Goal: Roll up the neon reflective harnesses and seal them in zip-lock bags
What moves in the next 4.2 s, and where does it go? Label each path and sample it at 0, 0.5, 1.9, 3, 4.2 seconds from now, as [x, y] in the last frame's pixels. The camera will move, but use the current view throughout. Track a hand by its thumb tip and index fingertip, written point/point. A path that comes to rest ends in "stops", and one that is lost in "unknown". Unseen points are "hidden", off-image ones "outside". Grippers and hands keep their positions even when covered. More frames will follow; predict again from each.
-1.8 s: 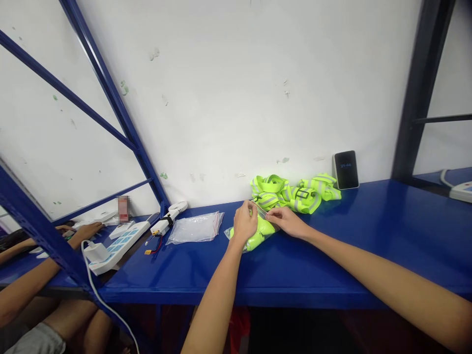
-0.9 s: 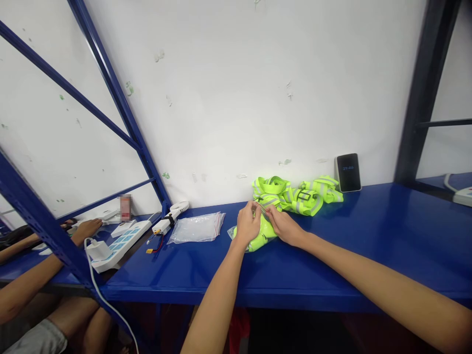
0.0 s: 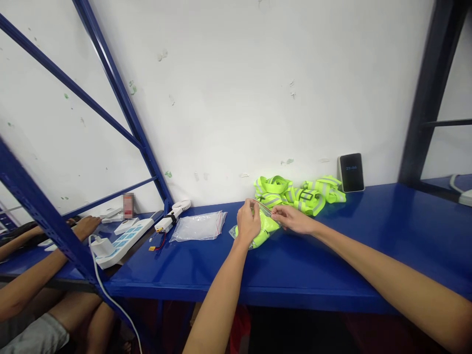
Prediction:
right hand: [270, 217]/[275, 220] [277, 220]/[277, 223] [285, 223]/[282, 222] [280, 223]/[279, 224] [279, 224]/[279, 223]

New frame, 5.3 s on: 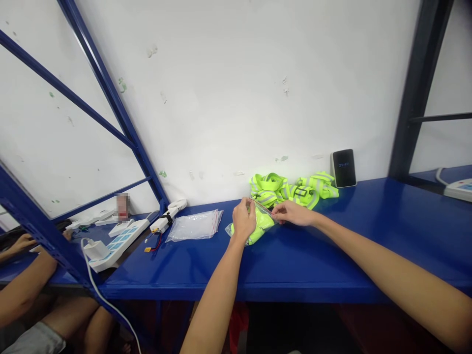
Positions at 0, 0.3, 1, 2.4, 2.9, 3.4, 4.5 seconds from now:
zip-lock bag with rolled neon harness: [257, 225] [256, 225] [257, 229] [213, 198] stops
neon reflective harness: [271, 184] [271, 184] [271, 184] [265, 187] [255, 173] [256, 190] hidden
left hand: [253, 203]/[255, 204] [252, 202]/[255, 204] [262, 206]/[259, 208] [219, 219]/[221, 223] [247, 205]/[240, 198] [259, 188]/[254, 184] unknown
right hand: [271, 218]/[274, 222] [269, 216]/[271, 219] [264, 210]/[267, 215] [269, 181]/[266, 176] [237, 141]/[234, 139] [271, 184]/[262, 169] [271, 207]/[267, 206]

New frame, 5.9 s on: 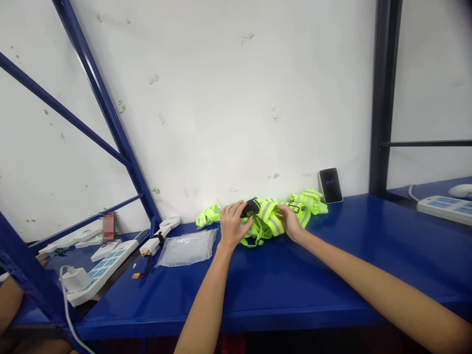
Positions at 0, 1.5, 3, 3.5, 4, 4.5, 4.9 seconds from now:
neon reflective harness: [262, 218] [264, 238] [258, 220] [249, 205] [258, 221] [267, 216] [272, 217]
left hand: [250, 218]/[249, 203] [250, 221]/[252, 212] [243, 212]/[238, 206] [235, 191]/[231, 186] [245, 208]/[243, 192] unknown
right hand: [277, 205]/[268, 207] [262, 226]/[258, 217] [268, 217]/[258, 217] [262, 230]/[253, 238] [261, 204]/[255, 200] [271, 199]/[271, 194] [277, 200]/[280, 192]

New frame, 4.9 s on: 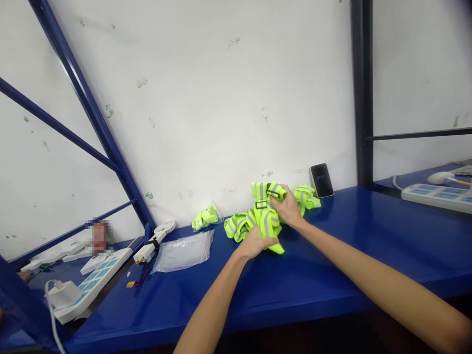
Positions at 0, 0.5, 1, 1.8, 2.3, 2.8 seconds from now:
neon reflective harness: [267, 213] [259, 240] [252, 239] [254, 223] [264, 233] [253, 223]
left hand: [281, 239]/[277, 231] [255, 249]/[260, 255] [225, 209]/[246, 209] [230, 201]/[250, 199] [271, 255]/[275, 233] [248, 211]/[254, 203]
right hand: [271, 196]/[274, 188] [265, 212]/[260, 205] [259, 239]/[244, 224] [269, 232]/[257, 225] [275, 232]/[264, 224] [271, 227]/[261, 221]

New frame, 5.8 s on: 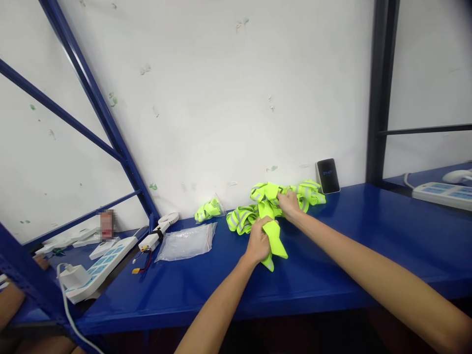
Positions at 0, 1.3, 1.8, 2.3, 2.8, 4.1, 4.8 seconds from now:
neon reflective harness: [268, 218] [264, 247] [255, 205] [256, 211] [253, 210] [253, 204] [255, 208]
clear zip-lock bag: [187, 243] [187, 243] [187, 243] [187, 243] [187, 243] [187, 243] [199, 227]
left hand: [278, 227]/[277, 231] [259, 237]/[264, 234] [252, 209]/[245, 204] [248, 208]/[246, 200] [250, 215]/[235, 199] [244, 208]/[239, 195] [209, 229]/[210, 231]

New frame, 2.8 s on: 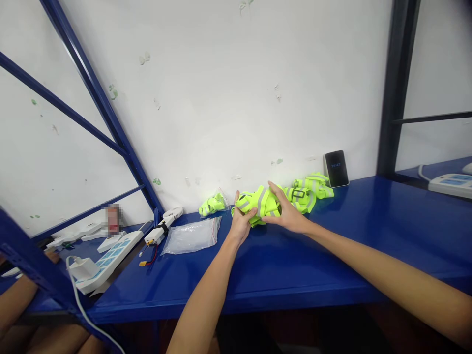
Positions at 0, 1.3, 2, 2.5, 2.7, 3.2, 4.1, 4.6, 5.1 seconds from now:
neon reflective harness: [259, 203] [259, 197] [261, 200] [255, 201] [253, 204] [256, 212] [259, 216] stops
clear zip-lock bag: [192, 236] [192, 236] [203, 221] [222, 209] [223, 212] [220, 211] [229, 222] [230, 221] [233, 223]
left hand: [256, 208]/[239, 192] [249, 201]/[244, 188] [213, 223]/[214, 225] [233, 210]/[236, 207] [234, 211]/[236, 207] [241, 216]/[244, 212] [263, 232]/[249, 202] [259, 226]/[248, 202] [262, 231]/[248, 203]
right hand: [263, 220]/[267, 184] [263, 203]/[264, 185] [268, 207]/[264, 188] [261, 202]/[258, 185] [259, 206]/[256, 188] [258, 217]/[251, 203] [259, 223]/[255, 210] [259, 213]/[253, 206] [257, 222]/[256, 203]

